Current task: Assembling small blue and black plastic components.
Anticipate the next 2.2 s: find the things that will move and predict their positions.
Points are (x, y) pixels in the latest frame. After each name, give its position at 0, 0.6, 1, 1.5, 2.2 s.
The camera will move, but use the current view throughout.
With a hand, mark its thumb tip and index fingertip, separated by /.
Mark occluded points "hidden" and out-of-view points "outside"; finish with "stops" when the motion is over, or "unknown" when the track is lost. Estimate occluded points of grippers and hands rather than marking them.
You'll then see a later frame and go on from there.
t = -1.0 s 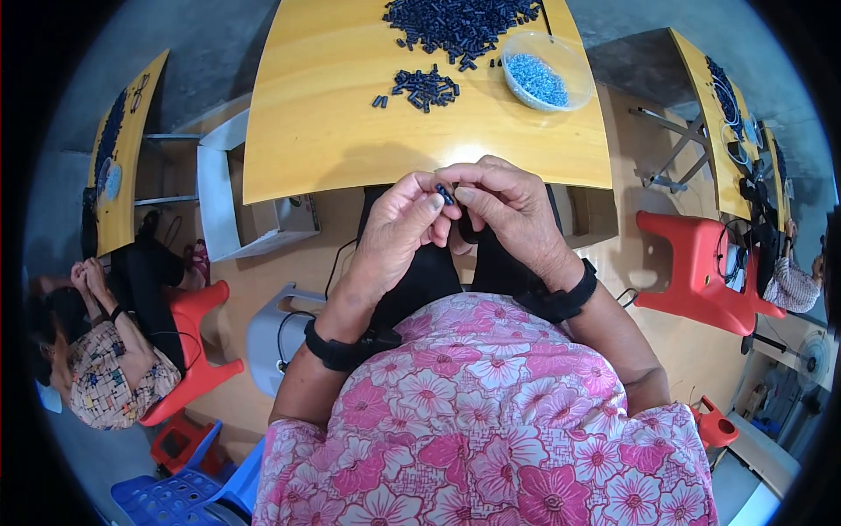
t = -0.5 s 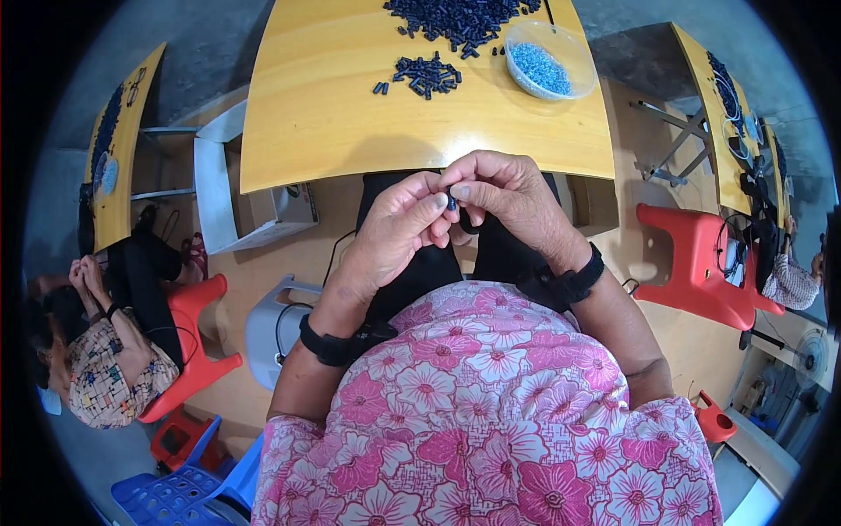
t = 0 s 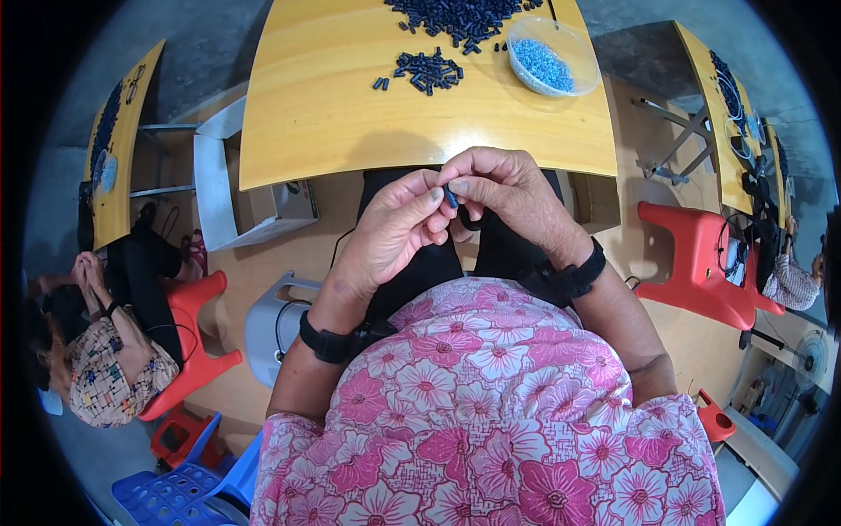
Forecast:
small black plastic tube component: (451, 197) (450, 205) hidden hidden (440, 181)
left hand: (435, 190)/(455, 183) (435, 192)/(451, 187) (438, 194)/(451, 198) (445, 190)/(450, 205) (443, 186)/(438, 190)
right hand: (454, 185)/(441, 183) (452, 191)/(434, 185) (453, 192)/(446, 195) (455, 179)/(447, 185) (459, 169)/(455, 193)

